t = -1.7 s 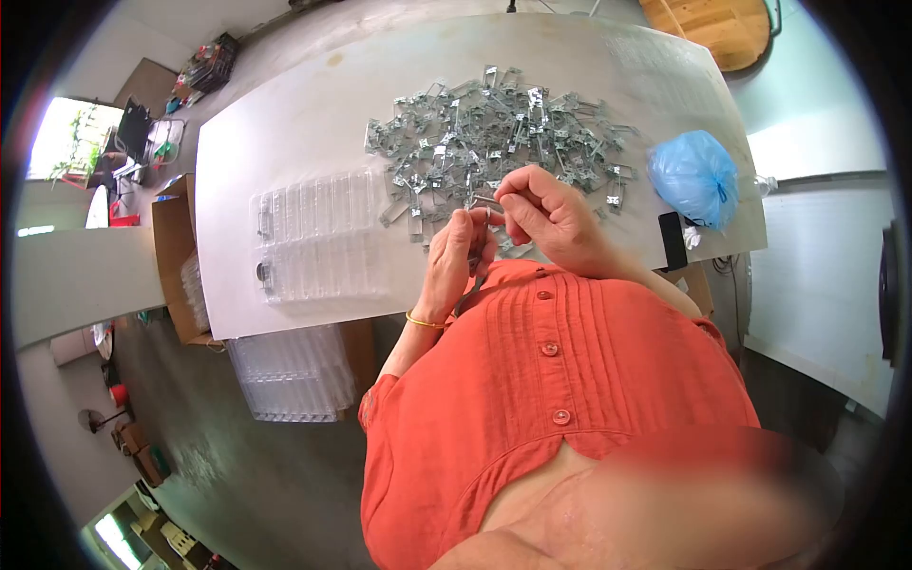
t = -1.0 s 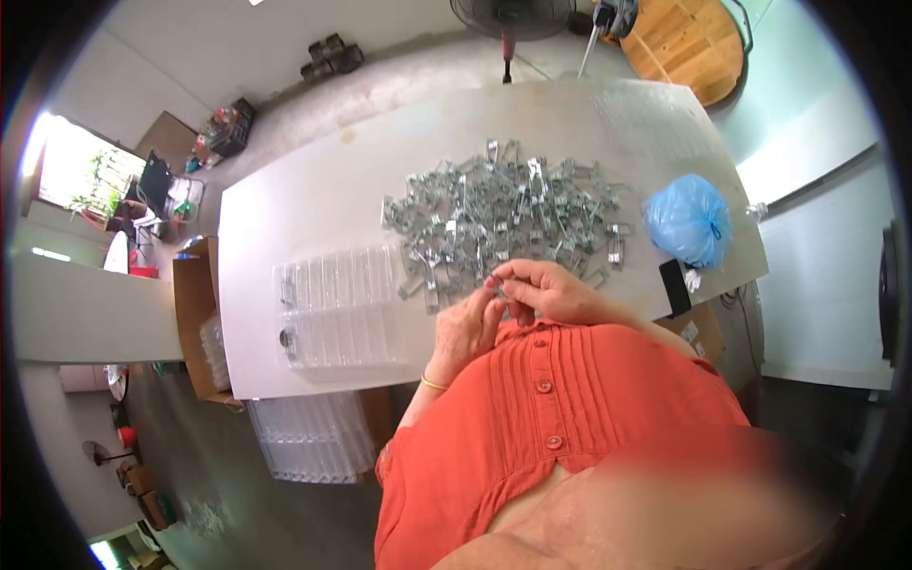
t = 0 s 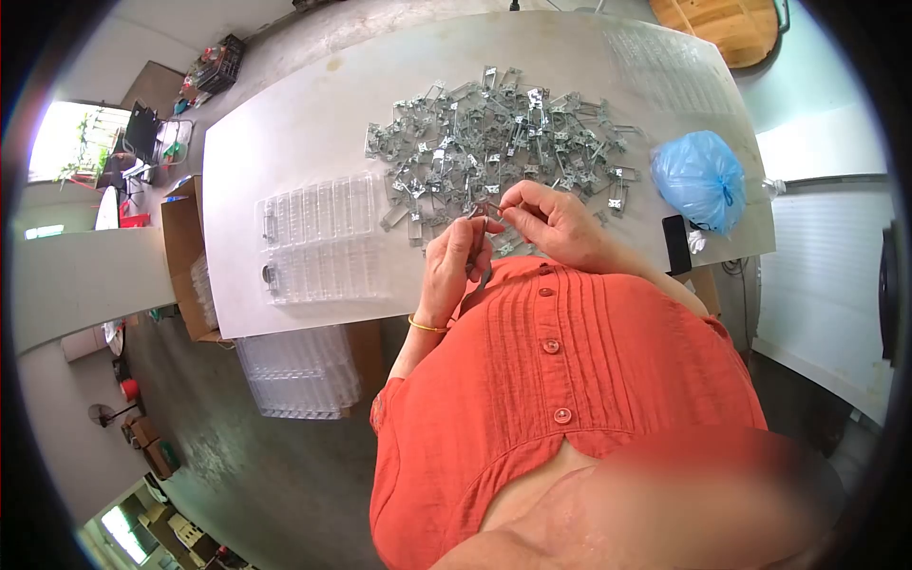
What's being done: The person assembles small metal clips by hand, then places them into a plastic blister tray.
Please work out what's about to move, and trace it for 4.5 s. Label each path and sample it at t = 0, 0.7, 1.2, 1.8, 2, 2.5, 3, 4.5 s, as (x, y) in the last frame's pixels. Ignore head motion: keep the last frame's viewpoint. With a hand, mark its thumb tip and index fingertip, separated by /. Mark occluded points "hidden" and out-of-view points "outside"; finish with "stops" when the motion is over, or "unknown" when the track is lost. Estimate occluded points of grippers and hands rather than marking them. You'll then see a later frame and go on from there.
small metal clip: (480, 222) (497, 248) (455, 237) (481, 236) (476, 231) (462, 220) (444, 229) (281, 274)
thin metal pick tool: (493, 207) (479, 222) (470, 232) (490, 208) (497, 200) (474, 220) (455, 216) (405, 227)
left hand: (459, 217)/(497, 230) (488, 265)/(488, 262) (426, 236)/(469, 254) (464, 241)/(464, 239) (468, 237)/(470, 240) (453, 236)/(444, 211) (423, 237)/(425, 235) (277, 286)/(275, 288)
right hand: (511, 215)/(510, 214) (502, 235)/(494, 240) (488, 224)/(487, 227) (490, 241)/(491, 250) (501, 209)/(499, 210) (480, 207)/(471, 206) (460, 223)/(454, 222) (411, 226)/(409, 222)

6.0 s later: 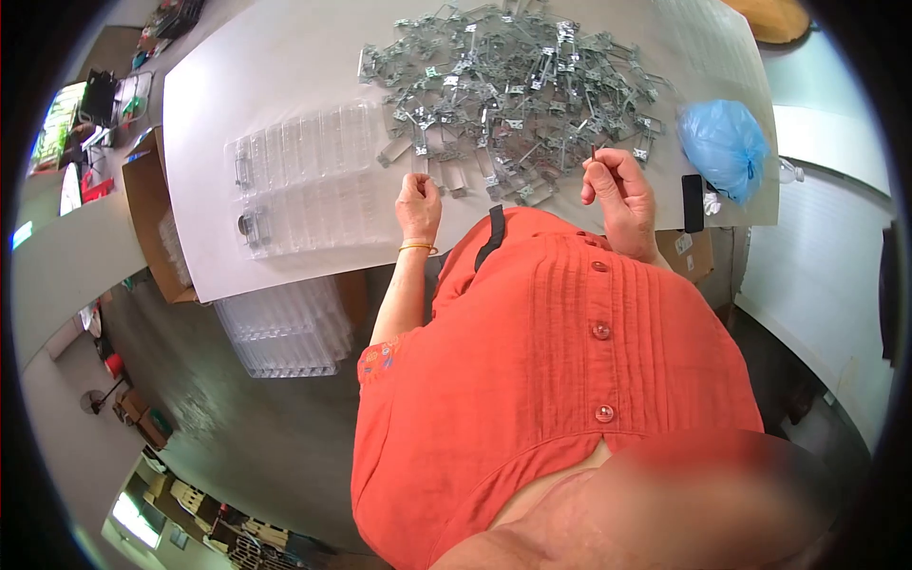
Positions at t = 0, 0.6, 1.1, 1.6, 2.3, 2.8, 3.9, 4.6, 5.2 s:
small metal clip: hidden hidden hidden (409, 99) (542, 131) (546, 167) (555, 169) (562, 185) (568, 193)
thin metal pick tool: (593, 152) (628, 157) (626, 147) (613, 152) (596, 136) (565, 153) (578, 158) hidden hidden
left hand: (428, 181)/(426, 181) (416, 122)/(404, 128) (429, 108)/(394, 120) (424, 109)/(396, 114) (539, 174)/(521, 131) (544, 203)/(541, 159) (526, 158)/(563, 190) (556, 183)/(549, 184) (569, 201)/(549, 193)
right hand: (593, 169)/(588, 165) (631, 170)/(625, 170) (629, 161)/(625, 163) (614, 161)/(611, 162) (601, 149)/(599, 142) (573, 163)/(570, 160) (600, 177)/(599, 181) (601, 188)/(598, 171) (587, 186)/(585, 184)

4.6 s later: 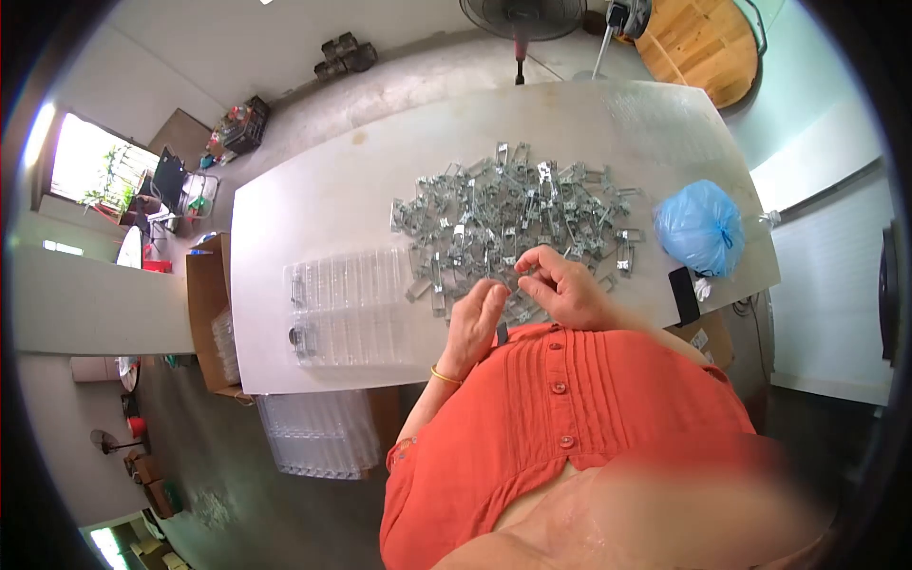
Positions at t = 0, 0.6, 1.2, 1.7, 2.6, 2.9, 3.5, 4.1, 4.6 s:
small metal clip: (510, 291) (516, 296) (518, 291) (516, 276) (533, 287) (540, 289) (513, 266) (525, 287) (500, 264)
left hand: (500, 289)/(505, 293) (519, 302)/(508, 301) (497, 283)/(516, 299) (497, 271)/(522, 293) (526, 292)/(524, 296) (537, 299)/(532, 298) (489, 257)/(519, 279) (515, 288)/(514, 290) (503, 273)/(506, 251)
right hand: (527, 284)/(527, 274) (522, 286)/(525, 287) (568, 245)/(573, 254) (544, 276)/(548, 276) (547, 273)/(535, 280) (544, 270)/(542, 273) (543, 266)/(538, 269) (534, 277)/(534, 292) (538, 260)/(529, 269)

